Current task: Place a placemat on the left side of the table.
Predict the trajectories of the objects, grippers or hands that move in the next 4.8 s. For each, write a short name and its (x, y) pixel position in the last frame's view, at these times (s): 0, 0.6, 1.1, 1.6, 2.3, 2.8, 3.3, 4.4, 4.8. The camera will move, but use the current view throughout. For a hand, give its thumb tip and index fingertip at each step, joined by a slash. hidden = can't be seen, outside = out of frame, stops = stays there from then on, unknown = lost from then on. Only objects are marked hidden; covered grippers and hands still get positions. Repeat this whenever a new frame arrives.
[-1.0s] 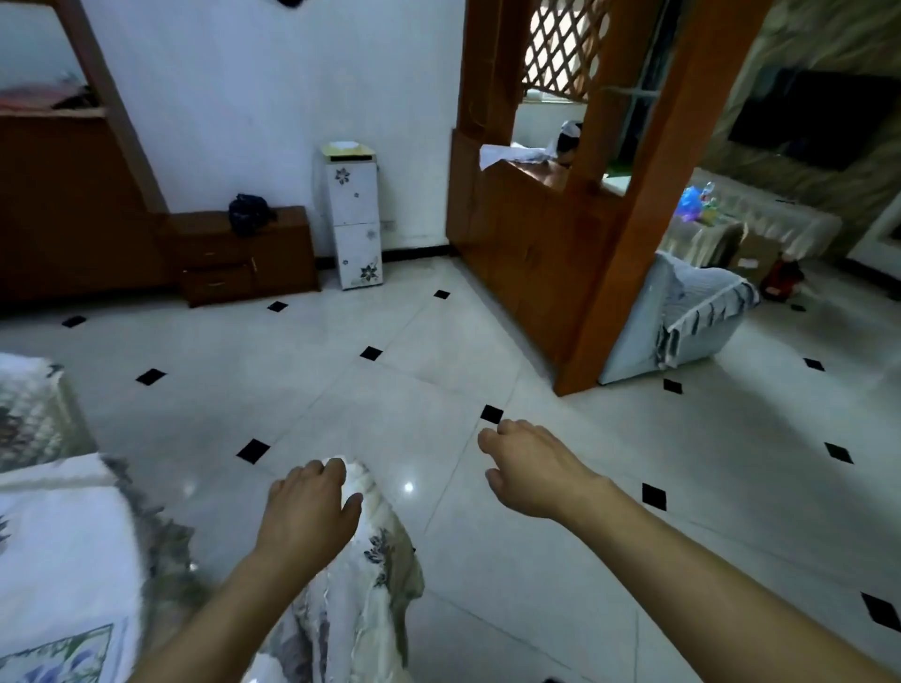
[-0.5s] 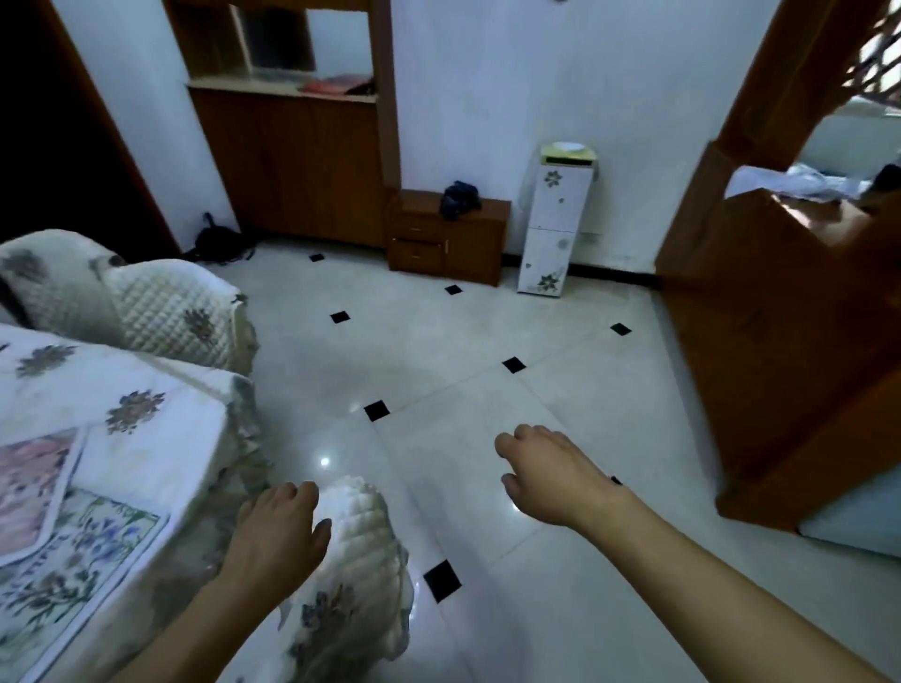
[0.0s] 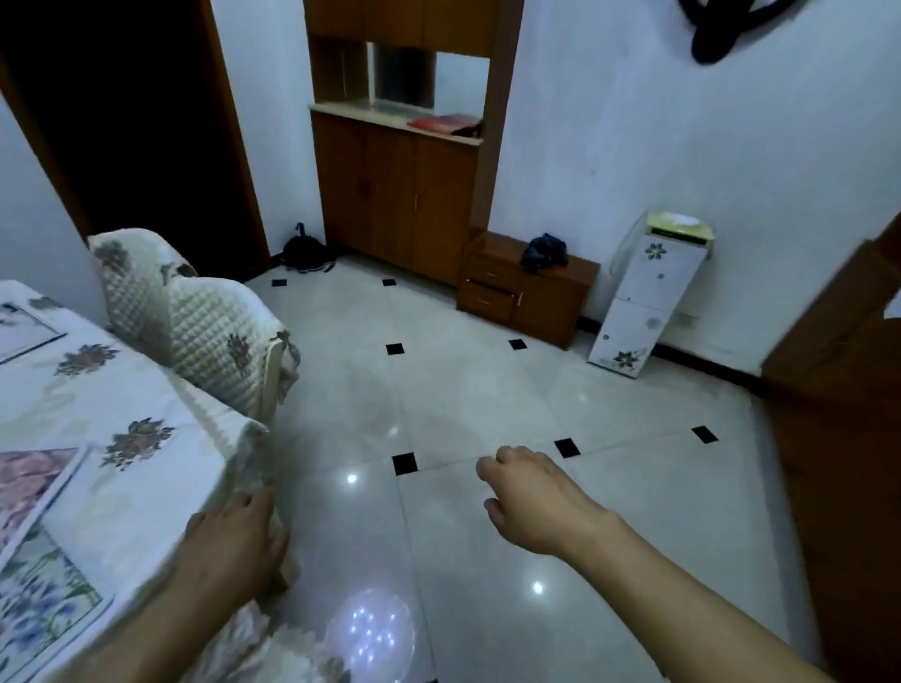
pink floral placemat: (17, 504) (17, 504) (17, 504) outside outside (168, 456) (181, 459) (95, 423) (99, 428)
left hand: (283, 522)/(271, 518) (256, 458)/(236, 466) (143, 472)/(123, 491) (51, 475)/(61, 485) (29, 467)/(37, 455) (185, 465)/(193, 462) (212, 464)/(215, 458) (119, 417)/(134, 413) (136, 408)/(130, 420)
right hand: (489, 488)/(487, 475) (381, 330)/(379, 324) (232, 327)/(228, 324) (120, 355)/(109, 355) (106, 356)/(100, 359) (123, 390)/(124, 386) (159, 391)/(169, 382) (74, 359)/(88, 354) (88, 364)/(79, 364)

